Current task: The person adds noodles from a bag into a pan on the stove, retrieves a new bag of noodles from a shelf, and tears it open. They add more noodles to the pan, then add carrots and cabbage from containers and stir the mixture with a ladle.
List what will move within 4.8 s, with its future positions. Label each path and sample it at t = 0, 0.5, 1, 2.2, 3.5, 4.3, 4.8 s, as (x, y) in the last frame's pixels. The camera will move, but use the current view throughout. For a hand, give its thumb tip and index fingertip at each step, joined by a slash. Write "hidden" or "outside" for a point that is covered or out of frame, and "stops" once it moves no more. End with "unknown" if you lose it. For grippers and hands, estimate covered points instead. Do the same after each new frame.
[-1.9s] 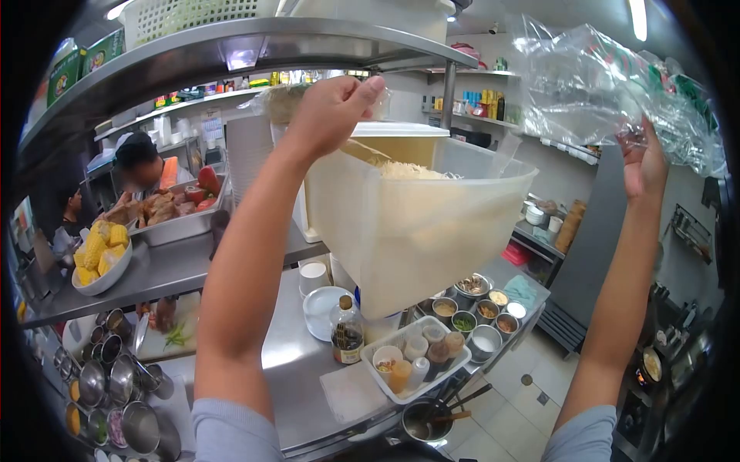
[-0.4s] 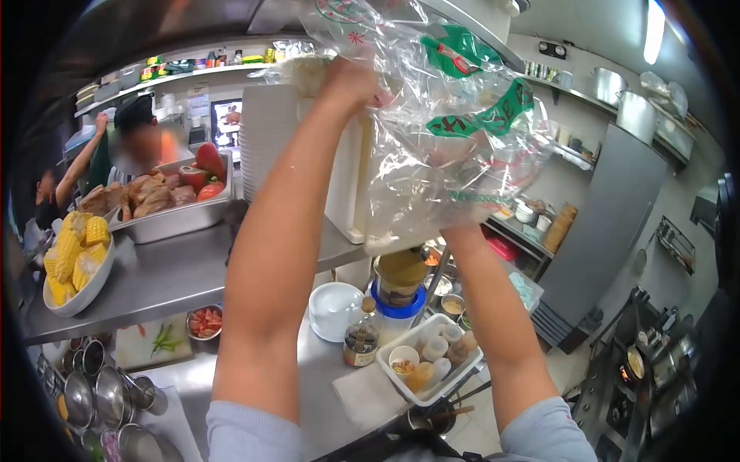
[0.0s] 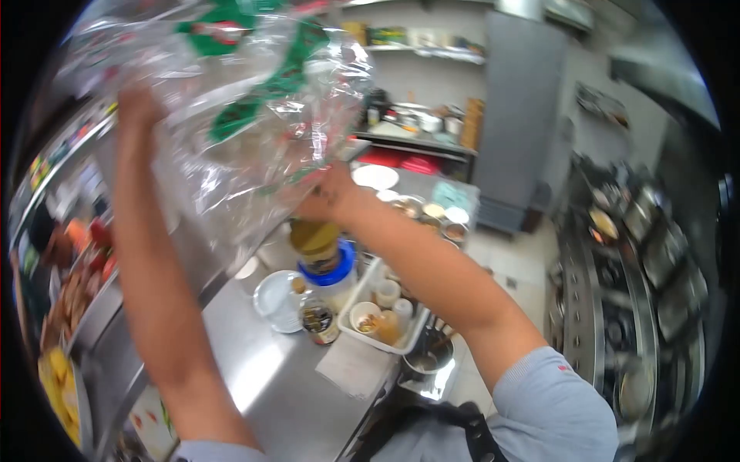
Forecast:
clear plastic noodle bag with green print: (237, 110) (507, 171) (534, 309) (541, 201) (554, 171) hidden hidden
translucent plastic noodle bin: (214, 179) (406, 156) hidden hidden hidden hidden hidden
long metal ladle: hidden hidden hidden hidden hidden (654, 189) (669, 212)
left hand: (165, 96)/(163, 93) (484, 131)/(490, 116) (571, 306)/(574, 294) (534, 162)/(530, 163) unknown
right hand: (284, 175)/(269, 143) (565, 216)/(552, 202) (544, 319)/(541, 314) (562, 185)/(564, 179) unknown

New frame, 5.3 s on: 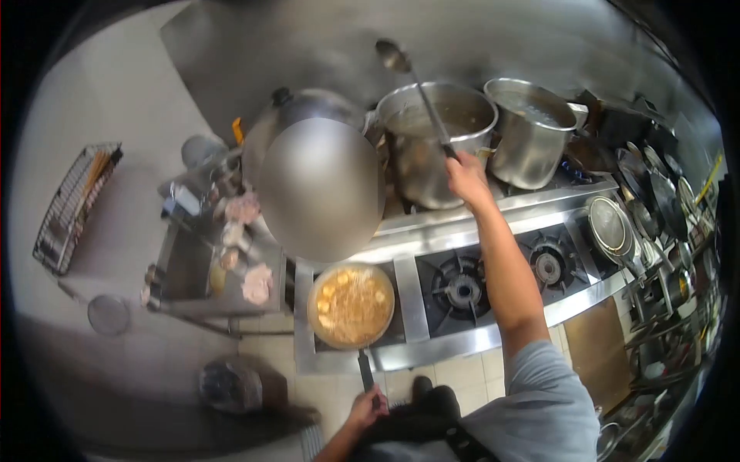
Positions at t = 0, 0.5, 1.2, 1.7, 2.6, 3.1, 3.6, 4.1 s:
long metal ladle: (424, 102) (381, 333) (352, 362) (362, 354) (456, 119) (445, 127) hidden hidden
left hand: (375, 383)/(379, 392) (370, 386)/(369, 397) (359, 406)/(364, 408) (322, 424)/(325, 425) (334, 422)/(335, 422) (352, 409)/(351, 408) (393, 431)/(394, 426) outside
right hand: (449, 158)/(449, 161) (414, 397)/(418, 377) (393, 415)/(396, 400) (402, 416)/(406, 400) (467, 161)/(468, 139) (457, 161)/(459, 153) outside outside

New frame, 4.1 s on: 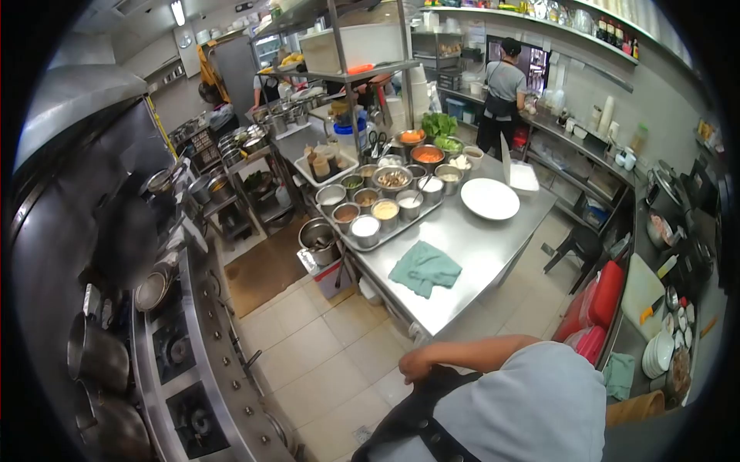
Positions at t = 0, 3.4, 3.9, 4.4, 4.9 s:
handful of carrot strips: hidden hidden (428, 132) (324, 166) (164, 429)

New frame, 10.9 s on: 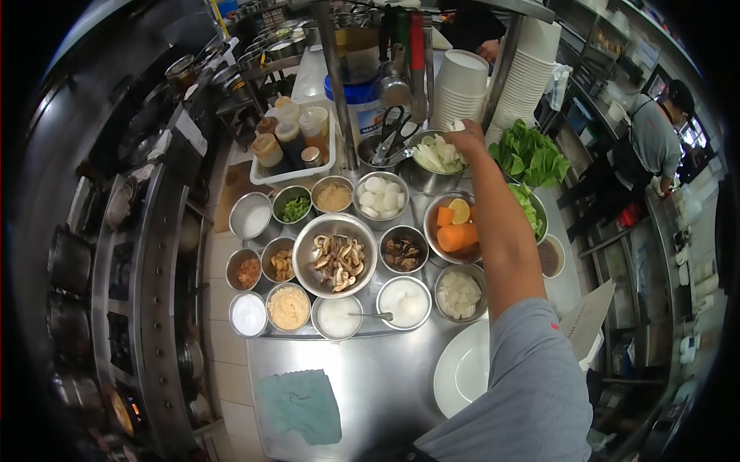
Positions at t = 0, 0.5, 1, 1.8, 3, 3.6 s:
handful of chopped cabbage: hidden hidden (466, 124) (93, 358) (108, 417) (108, 417)

